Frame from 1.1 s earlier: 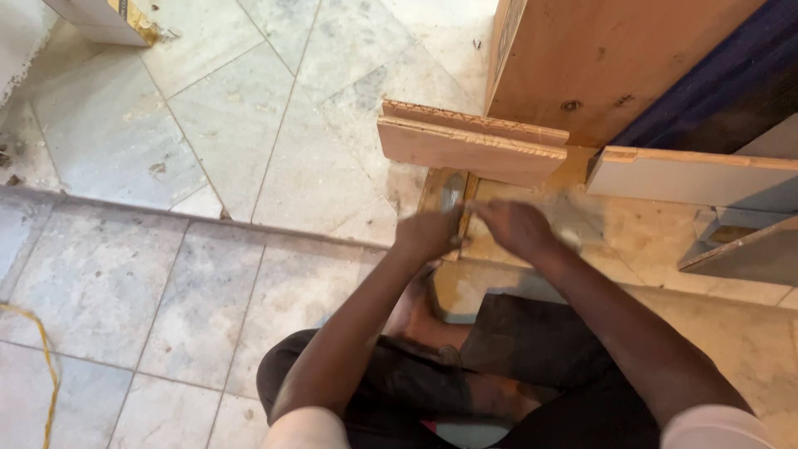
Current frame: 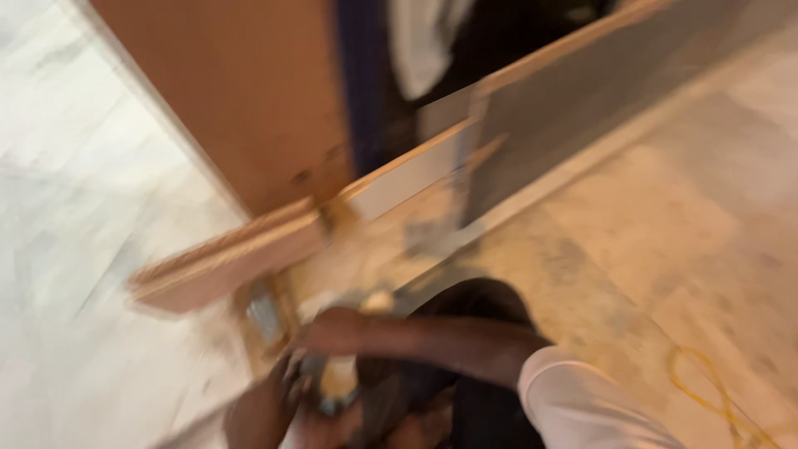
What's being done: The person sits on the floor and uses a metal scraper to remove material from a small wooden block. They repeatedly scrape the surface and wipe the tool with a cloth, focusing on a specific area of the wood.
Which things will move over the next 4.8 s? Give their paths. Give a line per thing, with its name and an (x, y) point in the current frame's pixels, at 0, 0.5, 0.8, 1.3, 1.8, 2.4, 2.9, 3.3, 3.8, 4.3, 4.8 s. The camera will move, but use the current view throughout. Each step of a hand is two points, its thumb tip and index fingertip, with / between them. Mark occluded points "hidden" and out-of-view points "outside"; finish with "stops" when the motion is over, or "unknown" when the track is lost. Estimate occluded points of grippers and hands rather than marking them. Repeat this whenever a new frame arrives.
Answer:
green-handled metal chisel (scraper): (334, 324) (340, 307) (344, 297) (350, 279) (301, 305) (299, 300) (310, 301) (311, 295) (304, 280) (308, 288) (320, 297)

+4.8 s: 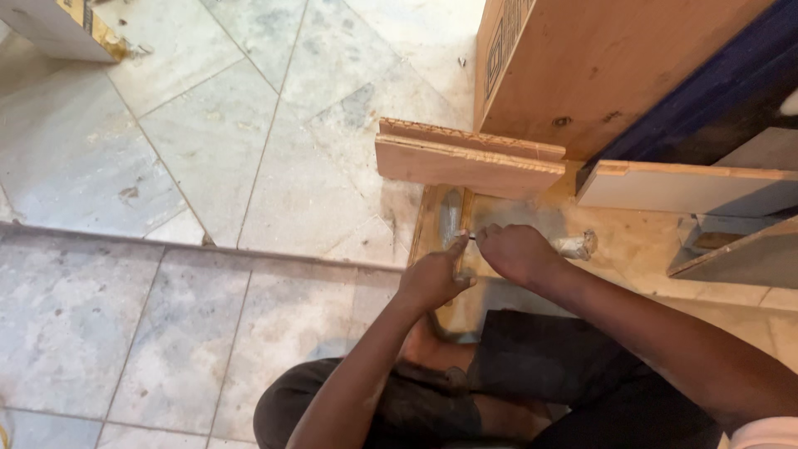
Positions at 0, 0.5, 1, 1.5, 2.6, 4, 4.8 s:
green-handled metal chisel (scraper): (529, 241) (525, 225) (528, 215) (524, 222) (526, 355) (517, 215) (554, 250)
left hand: (474, 283)/(464, 231) (473, 259)/(461, 214) (477, 242)/(466, 208) (471, 251)/(462, 216) (489, 312)/(481, 310) (471, 230)/(456, 190) (467, 349)/(455, 325)
right hand: (494, 245)/(496, 241) (488, 238)/(488, 232) (489, 221)/(490, 219) (484, 229)/(485, 229) (512, 321)/(493, 325) (484, 210)/(484, 209) (518, 243)/(520, 230)

